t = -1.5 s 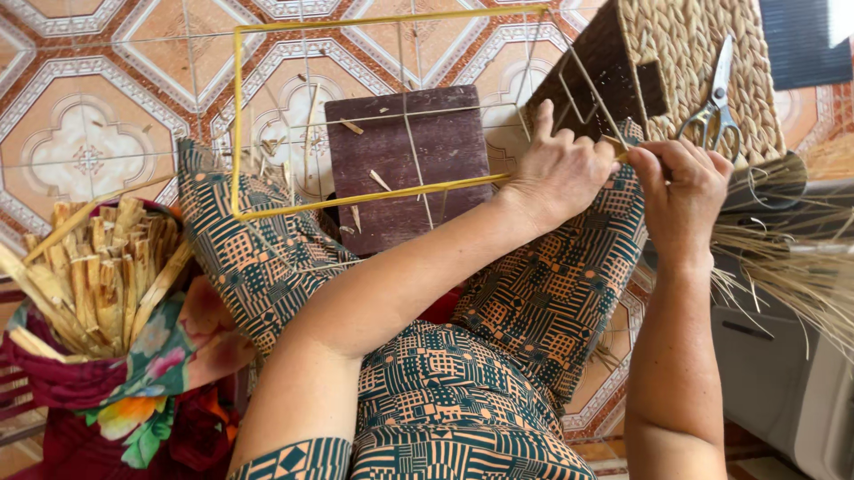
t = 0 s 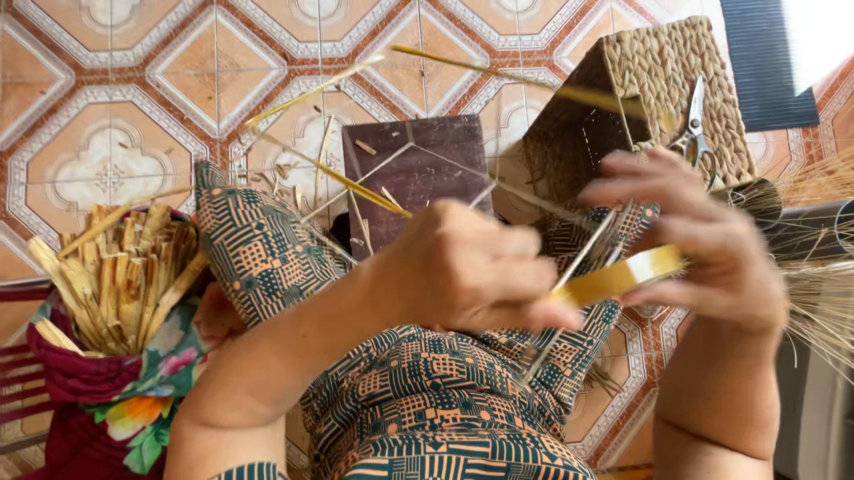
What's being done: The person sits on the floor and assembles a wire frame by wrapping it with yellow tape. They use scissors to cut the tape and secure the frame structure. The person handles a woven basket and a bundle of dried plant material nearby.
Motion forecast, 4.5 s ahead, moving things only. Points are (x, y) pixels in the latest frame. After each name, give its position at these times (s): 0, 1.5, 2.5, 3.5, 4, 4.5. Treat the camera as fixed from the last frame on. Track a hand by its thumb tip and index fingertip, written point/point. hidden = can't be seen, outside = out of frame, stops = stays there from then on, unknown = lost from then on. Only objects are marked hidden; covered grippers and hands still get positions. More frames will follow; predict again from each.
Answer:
rectangular wire basket frame: (434, 200) (416, 218) (418, 202) (434, 198) (425, 191) (439, 186)
roll of yellow tape: (624, 276) (636, 224) (557, 229) (443, 229) (415, 257) (660, 252)
left hand: (570, 331)/(514, 293) (337, 336)/(329, 334) (588, 260)/(577, 250) (363, 264)/(357, 262) (371, 267)/(348, 260) (358, 279)/(352, 273)
right hand: (618, 291)/(633, 264) (614, 256)/(646, 229) (604, 248)/(590, 242) (406, 246)/(427, 201) (365, 277)/(378, 232) (657, 292)/(660, 240)

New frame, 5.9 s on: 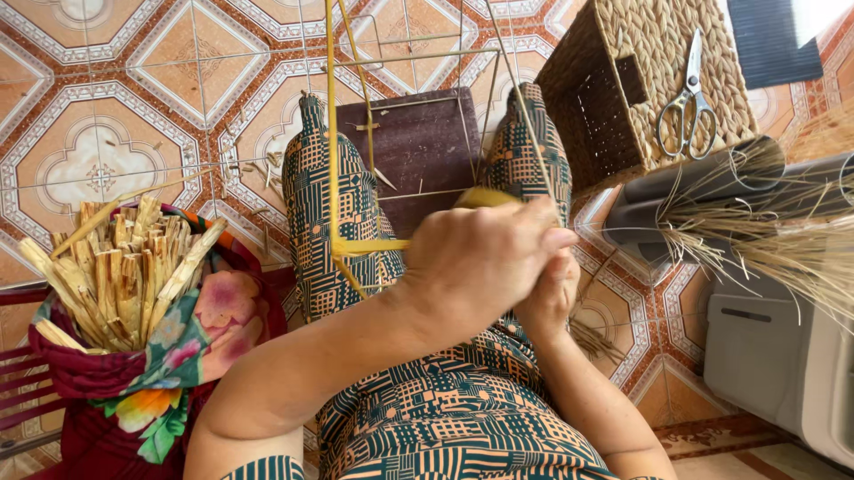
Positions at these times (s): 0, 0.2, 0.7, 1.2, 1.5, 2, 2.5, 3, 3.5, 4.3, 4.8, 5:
rectangular wire basket frame: (430, 153) (388, 169) (410, 172) (404, 157) (399, 164) (426, 163) (432, 168) (440, 163) (435, 163) (321, 176) (356, 113) (361, 117)
roll of yellow tape: (496, 208) (477, 215) (380, 234) (320, 207) (532, 210) (660, 212) (613, 208) (598, 212) (576, 222) (336, 171) (306, 178) (313, 197)
left hand: (573, 237)/(539, 232) (434, 233)/(431, 246) (319, 247)/(320, 258) (336, 243)/(306, 234) (315, 253)/(302, 240) (313, 255)/(311, 247) (382, 250)/(374, 237) (460, 259)/(448, 224) (594, 238)/(582, 226) (226, 158)/(223, 151) (239, 174)/(247, 164) (246, 176)/(248, 154)
right hand: (565, 254)/(526, 249) (496, 237)/(492, 231) (376, 254)/(402, 230) (279, 222)/(274, 169) (580, 244)/(554, 181) (654, 240)/(681, 195) (615, 228)/(634, 198) (609, 227)/(616, 208) (626, 226)/(609, 231) (337, 179)/(370, 161) (307, 202)/(326, 174) (333, 253)/(349, 208)

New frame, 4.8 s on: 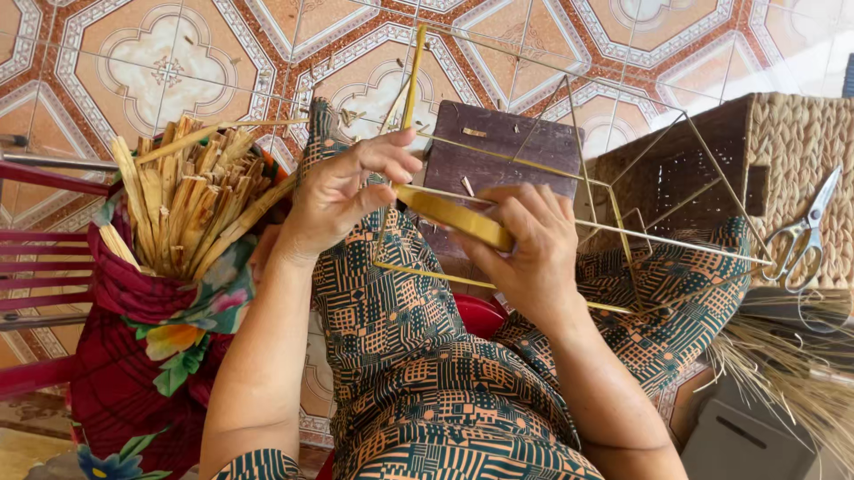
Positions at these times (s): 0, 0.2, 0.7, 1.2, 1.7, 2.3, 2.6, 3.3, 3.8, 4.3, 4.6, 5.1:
rectangular wire basket frame: (540, 180) (538, 182) (551, 170) (567, 192) (566, 194) (549, 182) (553, 181) (531, 159) (589, 298) (625, 409) (583, 303) (570, 294)
roll of yellow tape: (456, 219) (466, 248) (822, 321) (797, 279) (772, 264) (731, 243) (732, 244) (746, 257) outside (707, 474) (556, 389) outside
left hand: (397, 195)/(404, 184) (396, 194)/(404, 171) (396, 181)/(388, 175) (404, 176)/(391, 172) (405, 170)/(393, 161) (547, 216)/(545, 205) (572, 227)/(544, 205) (740, 271)/(729, 265) outside (620, 459)/(603, 455) (477, 371)/(481, 358) (467, 380)/(473, 351)
right hand: (446, 241)/(481, 225) (469, 314)/(501, 275) (797, 344)/(830, 329) (768, 278)/(790, 279) (755, 255)/(772, 260) (720, 249)/(724, 245) (719, 249)/(722, 245) (718, 289)/(733, 278) outside/(850, 434) outside/(769, 434) (576, 392)/(612, 373) outside

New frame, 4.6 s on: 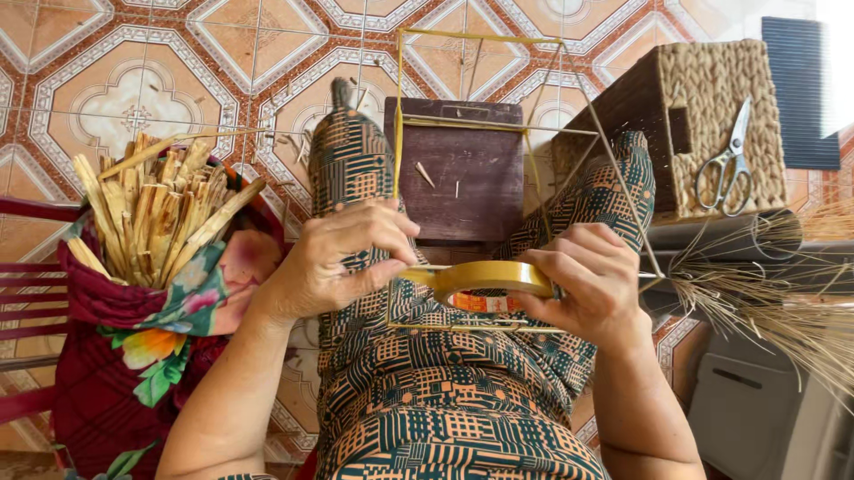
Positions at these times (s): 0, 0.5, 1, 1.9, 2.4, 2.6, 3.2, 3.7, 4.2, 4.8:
rectangular wire basket frame: (494, 193) (482, 187) (486, 187) (503, 184) (497, 179) (492, 173) (479, 186) (488, 159) (464, 137) (465, 152)
roll of yellow tape: (491, 285) (735, 373) (760, 328) (680, 260) (622, 267) (604, 259) (607, 297) (448, 194) (391, 199) (757, 178)
left hand: (409, 270)/(409, 255) (403, 283)/(402, 252) (399, 265)/(395, 253) (403, 254)/(405, 241) (489, 276)/(466, 268) (568, 293)/(564, 251) (606, 340)/(573, 309) (374, 164)/(355, 161) (311, 157)/(316, 142) (309, 141)/(305, 136)
right hand: (509, 285)/(536, 260) (681, 407)/(682, 341) (724, 373)/(761, 329) (660, 281)/(676, 252) (610, 268)/(623, 251) (610, 273)/(626, 246) (611, 283)/(625, 266) (459, 185)/(476, 165) (376, 230)/(391, 188) (730, 184)/(752, 175)

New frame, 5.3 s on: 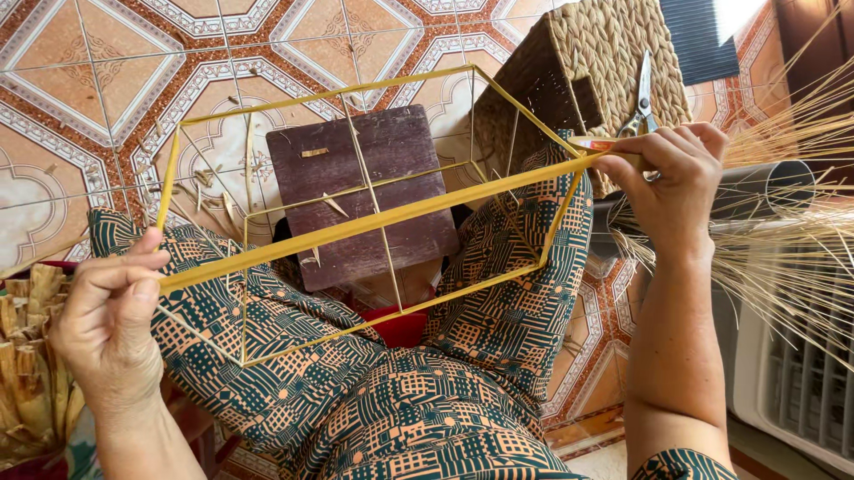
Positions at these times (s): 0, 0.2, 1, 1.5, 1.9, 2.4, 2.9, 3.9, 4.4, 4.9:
rectangular wire basket frame: (374, 213) (369, 210) (364, 207) (374, 210) (380, 200) (385, 206) (385, 206) (385, 206) (380, 208) (407, 133)
roll of yellow tape: (617, 151) (600, 151) (556, 152) (556, 152) (556, 152) (515, 180) (576, 165) (635, 144) hidden hidden
metal scissors: (642, 109) (642, 109) (642, 109) (642, 109) (632, 120) (630, 198) (584, 279) (567, 249) (537, 147) (604, 54)
left hand: (145, 277)/(151, 277) (144, 275)/(137, 268) (312, 241)/(286, 247) (482, 205)/(491, 172) (541, 174)/(540, 165) (586, 152)/(541, 125) (593, 170)/(592, 163) (618, 145)/(634, 139) unknown
right hand: (592, 162)/(614, 153) (584, 152)/(600, 146) (383, 217)/(363, 190) (653, 130)/(667, 106) (625, 144)/(646, 121) (654, 217)/(633, 187) (613, 308)/(578, 254) (570, 253)/(574, 206) (541, 145)/(565, 112) (585, 76)/(651, 15)

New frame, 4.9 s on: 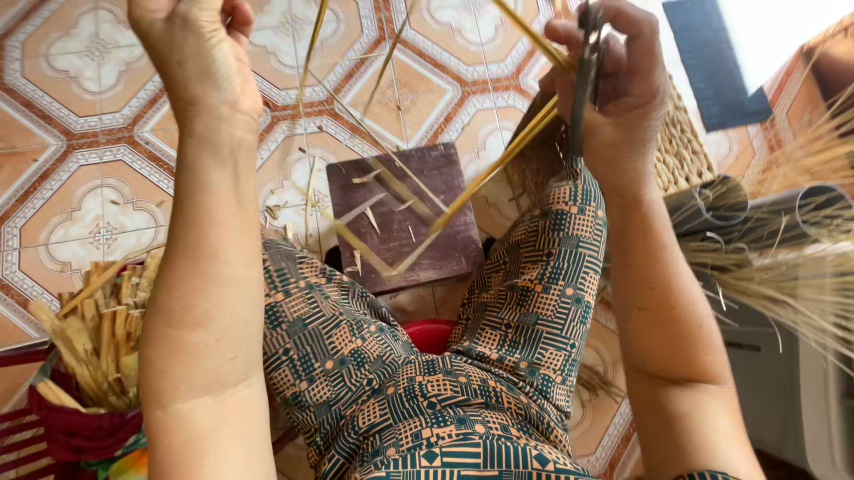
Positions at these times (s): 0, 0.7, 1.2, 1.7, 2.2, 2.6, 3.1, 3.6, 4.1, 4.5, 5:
rectangular wire basket frame: (420, 113) (452, 119) (490, 208) (471, 209) (422, 248) (420, 263) (422, 255) (432, 251) (426, 249) (427, 265) (418, 235)
roll of yellow tape: hidden (320, 14) (327, 74) (370, 240) (295, 288) (477, 378) (509, 305) (512, 307) (601, 267) (563, 256) (565, 262)
metal scissors: (584, 67) (627, 217) (671, 244) (751, 216) (672, 182) (566, 361) (630, 334) (638, 329) (701, 284) (650, 258) (656, 260)
left hand: outside (297, 44)/(280, 25) (355, 154)/(343, 135) (397, 305)/(380, 292) (325, 351)/(304, 332) outside/(409, 452) (377, 338)/(386, 317) (400, 330)/(400, 311) (405, 323)/(393, 315) (402, 356)/(411, 333) (478, 299)/(486, 267)
right hand: (556, 72)/(594, 21) (610, 215)/(612, 192) (622, 228)/(656, 216) (660, 183)/(725, 180) (584, 170)/(642, 157) (519, 401)/(515, 321) (570, 364)/(561, 309) (585, 371)/(569, 308) (632, 303)/(651, 262) (592, 283)/(605, 244) (596, 284)/(610, 242)

